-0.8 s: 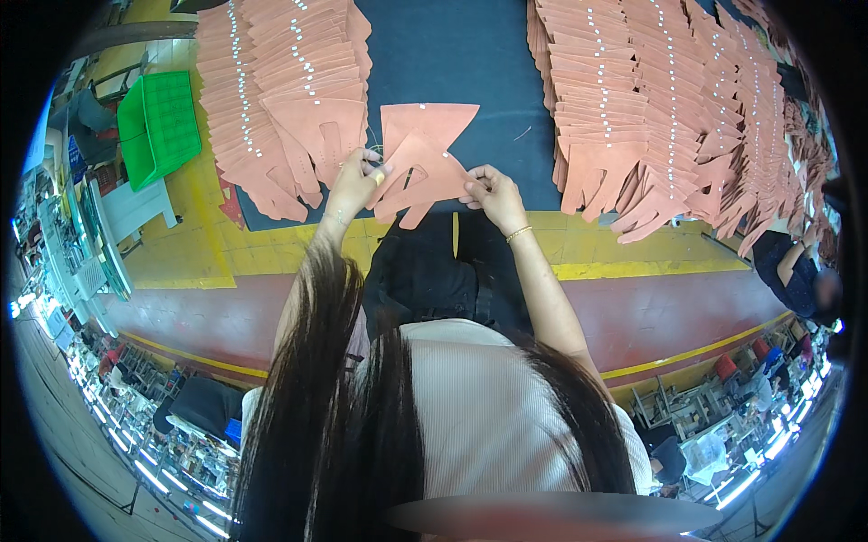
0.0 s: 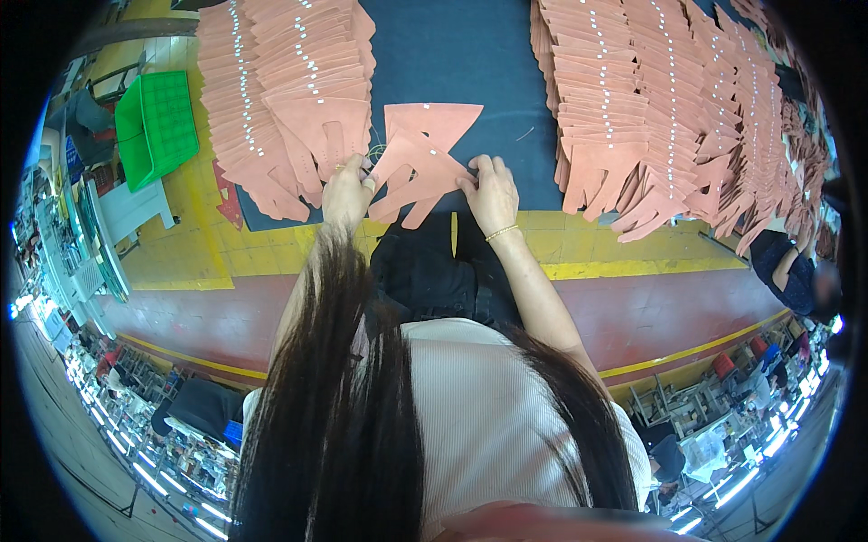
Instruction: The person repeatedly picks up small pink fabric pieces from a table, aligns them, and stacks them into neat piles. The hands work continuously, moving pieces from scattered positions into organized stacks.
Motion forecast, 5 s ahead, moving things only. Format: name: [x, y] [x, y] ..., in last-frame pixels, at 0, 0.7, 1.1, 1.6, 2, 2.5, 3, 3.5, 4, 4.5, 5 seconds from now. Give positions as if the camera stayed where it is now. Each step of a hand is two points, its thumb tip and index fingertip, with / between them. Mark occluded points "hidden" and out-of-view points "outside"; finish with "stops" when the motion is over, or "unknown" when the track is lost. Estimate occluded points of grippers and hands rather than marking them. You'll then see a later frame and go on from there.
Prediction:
pink forked fabric piece: [423, 169] [422, 183] [557, 232] [593, 171] [597, 161] hidden hidden hidden hidden hidden hidden
pink forked fabric piece: [431, 127] [431, 127] [431, 127] [431, 127] [431, 127] [438, 143] outside outside outside stops
thick bundle of pink fabric pieces: hidden hidden outside outside outside outside outside outside [507, 5] [554, 74] [544, 143]
left hand: [370, 177]/[365, 168] [405, 162]/[418, 137] [536, 216]/[542, 202] [578, 157]/[572, 131] [491, 126]/[483, 93] [419, 131]/[423, 124] outside outside [491, 6]/outside [563, 98]/[541, 52] [495, 154]/[496, 90]
right hand: [462, 179]/[473, 169] [455, 182]/[454, 175] [599, 224]/[605, 216] [621, 159]/[632, 163] [603, 113]/[613, 102] outside outside outside [529, 6]/outside [571, 101]/[580, 90] [671, 124]/[659, 127]

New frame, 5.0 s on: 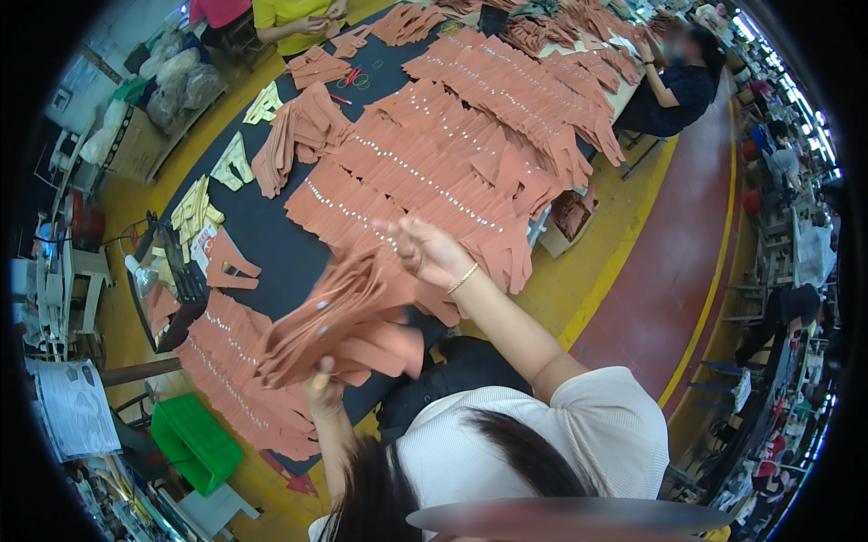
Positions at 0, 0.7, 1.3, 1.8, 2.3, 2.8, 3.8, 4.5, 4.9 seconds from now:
thick bundle of pink fabric pieces: [346, 325] [322, 363] [342, 326] [337, 330] [341, 328] [341, 369] [331, 366] [357, 383] [371, 394]
thin stack of pink fabric pieces: hidden hidden hidden hidden hidden [339, 320] [299, 281] [294, 281] [347, 315]
left hand: [323, 355]/[309, 324] [302, 370]/[308, 355] [326, 337]/[306, 337] [329, 344]/[322, 348] [327, 345]/[327, 346] [317, 358]/[321, 349] [287, 291]/[266, 294] [296, 283]/[288, 277] [340, 327]/[325, 322]
right hand: [403, 224]/[401, 235] [294, 244]/[294, 221] [356, 300]/[350, 272] [352, 325]/[343, 312] [347, 312]/[344, 290] [369, 357]/[357, 349] [360, 361]/[340, 356] [393, 374]/[372, 369] [406, 384]/[386, 380]

